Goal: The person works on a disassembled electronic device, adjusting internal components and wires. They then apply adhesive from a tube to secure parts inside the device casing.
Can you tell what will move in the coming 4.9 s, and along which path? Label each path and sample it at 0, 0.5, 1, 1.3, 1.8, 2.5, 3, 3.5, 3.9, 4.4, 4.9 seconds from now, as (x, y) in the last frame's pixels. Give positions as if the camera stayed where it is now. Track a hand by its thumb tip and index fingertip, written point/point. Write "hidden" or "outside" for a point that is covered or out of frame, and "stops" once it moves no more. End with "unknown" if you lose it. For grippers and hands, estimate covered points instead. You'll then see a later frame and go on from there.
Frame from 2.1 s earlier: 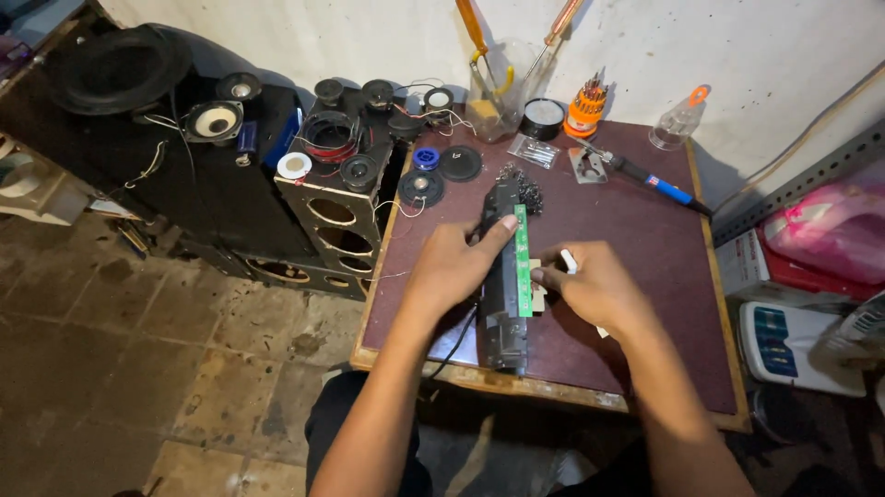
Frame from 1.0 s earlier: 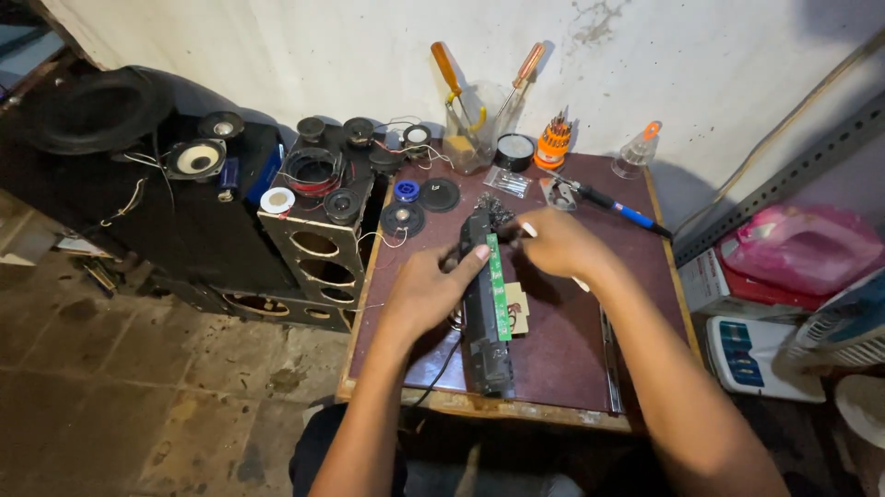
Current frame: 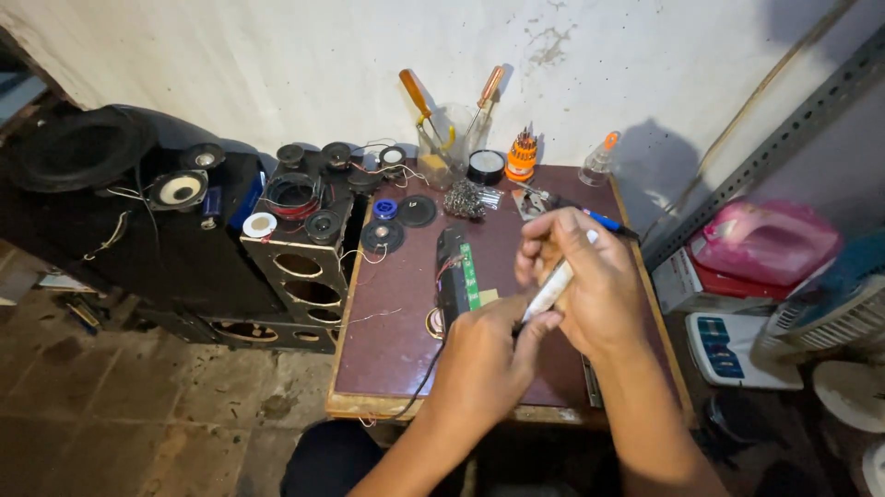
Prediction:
white glue tube: (549, 290) (534, 275) (519, 268) (519, 274) (510, 270) (509, 272) (509, 274) (496, 268) (485, 261) (494, 270) (506, 275)
small white tube cap: (590, 237) (571, 245) (554, 252) (556, 261) (545, 259) (556, 258) (550, 263) (576, 251) (558, 248) (531, 317) (590, 278)
left hand: (557, 319)/(550, 297) (509, 290)/(522, 288) (491, 277)/(514, 283) (491, 280)/(511, 285) (483, 278)/(501, 281) (485, 278)/(500, 287) (483, 278)/(499, 291) (466, 273)/(481, 289) (452, 266)/(476, 277) (461, 267)/(490, 284) (475, 273)/(498, 295)
right hand: (562, 216)/(533, 233) (568, 246)/(574, 254) (566, 242)/(562, 260) (568, 238)/(563, 265) (549, 250)/(545, 255) (554, 262)/(549, 248) (553, 262)/(549, 252) (585, 251)/(582, 243) (568, 247)/(565, 237) (541, 317)/(537, 311) (556, 257)/(556, 250)

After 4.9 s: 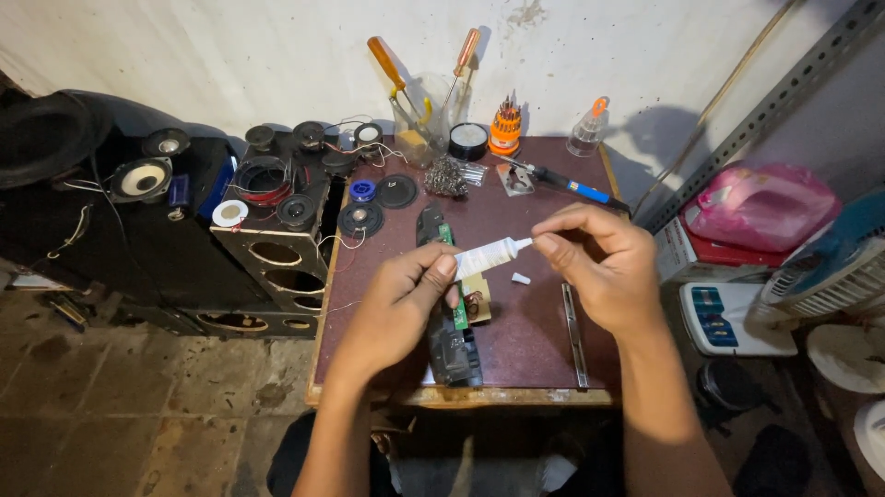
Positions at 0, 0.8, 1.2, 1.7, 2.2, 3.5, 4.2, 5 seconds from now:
white glue tube: (484, 257) (474, 250) (465, 247) (467, 246) (493, 248) (555, 238) (557, 234) (563, 226)
left hand: (450, 256)/(476, 278) (438, 253)/(468, 267) (431, 251)/(458, 268) (434, 253)/(462, 267) (458, 253)/(482, 259) (461, 280)/(441, 265) (461, 268)/(439, 257) (474, 352)/(412, 307)
right hand: (537, 235)/(537, 227) (613, 196)/(600, 212) (611, 247)/(617, 256) (534, 277)/(528, 268) (495, 269)/(500, 240) (556, 219)/(559, 220) (560, 213)/(560, 214) (568, 207)/(558, 201)

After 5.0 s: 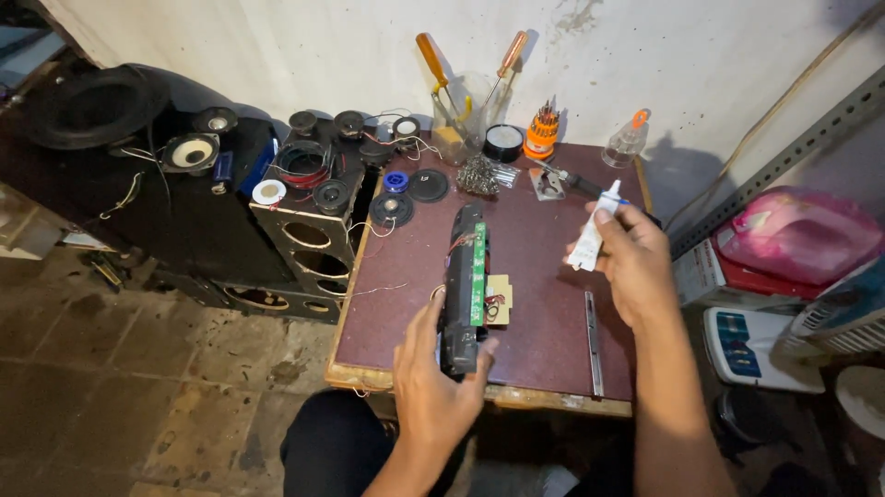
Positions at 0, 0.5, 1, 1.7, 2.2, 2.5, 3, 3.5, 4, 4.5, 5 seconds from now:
black device casing with green circuit board: (469, 290) (489, 291) (478, 271) (492, 270) (490, 266) (493, 267) (496, 271) (496, 271) stops
white glue tube: (593, 232) (589, 236) (573, 227) (586, 216) (588, 214) (591, 214) (593, 216) (593, 217) (593, 218) (582, 225) (557, 243)
left hand: (495, 346)/(438, 295) (460, 324)/(449, 281) (441, 277)/(439, 252) (453, 251)/(457, 232) (455, 248)/(444, 220) (458, 242)/(453, 229) (459, 242)/(455, 235) (461, 245)/(458, 236) stops
right hand: (601, 214)/(590, 207) (590, 218)/(575, 210) (568, 228)/(563, 210) (555, 229)/(567, 211) (549, 228)/(561, 214) (549, 227)/(563, 213) (551, 229)/(567, 215) (553, 231)/(566, 215) (555, 232)/(568, 215) (582, 240)/(576, 214) (554, 250)/(557, 232)

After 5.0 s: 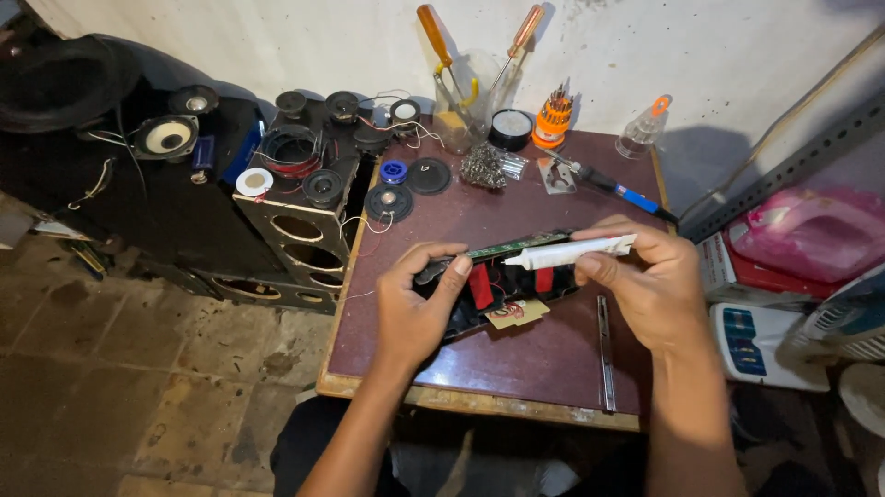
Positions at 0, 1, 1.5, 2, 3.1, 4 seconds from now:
white glue tube: (574, 251) (533, 258) (527, 257) (528, 257) (537, 256) (548, 253)
right hand: (571, 259)/(574, 239) (537, 258)/(537, 246) (532, 255)/(530, 243) (534, 254)/(530, 242) (542, 250)/(538, 243) (556, 249)/(552, 244)

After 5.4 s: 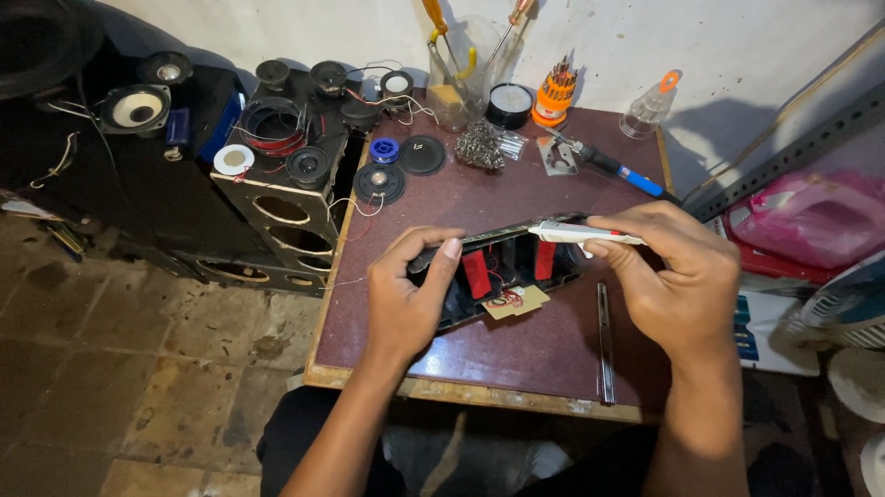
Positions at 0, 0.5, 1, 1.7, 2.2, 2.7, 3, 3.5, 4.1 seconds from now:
white glue tube: (585, 233) (592, 232) (598, 229) (604, 226) (607, 226) (702, 213) (708, 214) (658, 265) hidden
right hand: (592, 232)/(593, 218) (603, 232)/(600, 216) (606, 229)/(612, 214) (613, 227)/(619, 212) (615, 227)/(620, 211) (706, 211)/(710, 207) (720, 220)/(723, 211) (662, 267)/(661, 253) (570, 220)/(563, 212)

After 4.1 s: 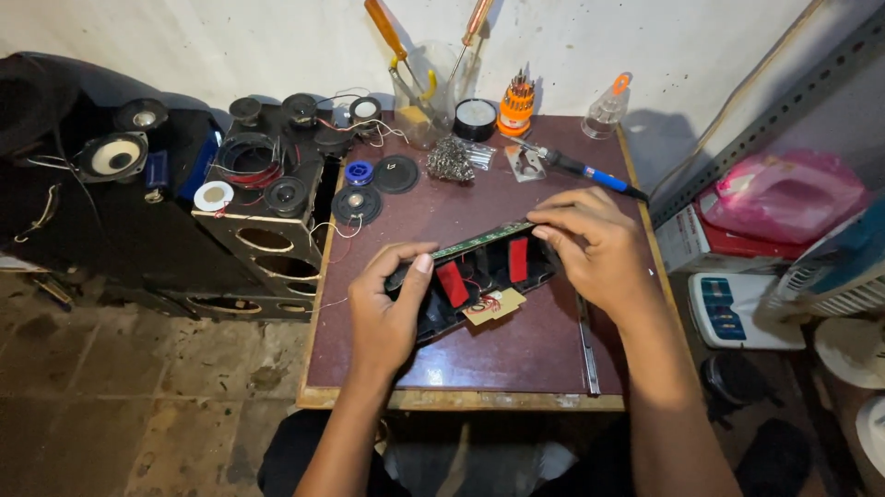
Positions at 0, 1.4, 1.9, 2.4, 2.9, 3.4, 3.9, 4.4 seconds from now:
right hand: (536, 223)/(527, 215) (488, 242)/(484, 243) (487, 240)/(485, 241) (487, 242)/(485, 245) (488, 244)/(486, 245) (491, 244)/(485, 238) (518, 237)/(512, 234) (496, 246)/(489, 241)

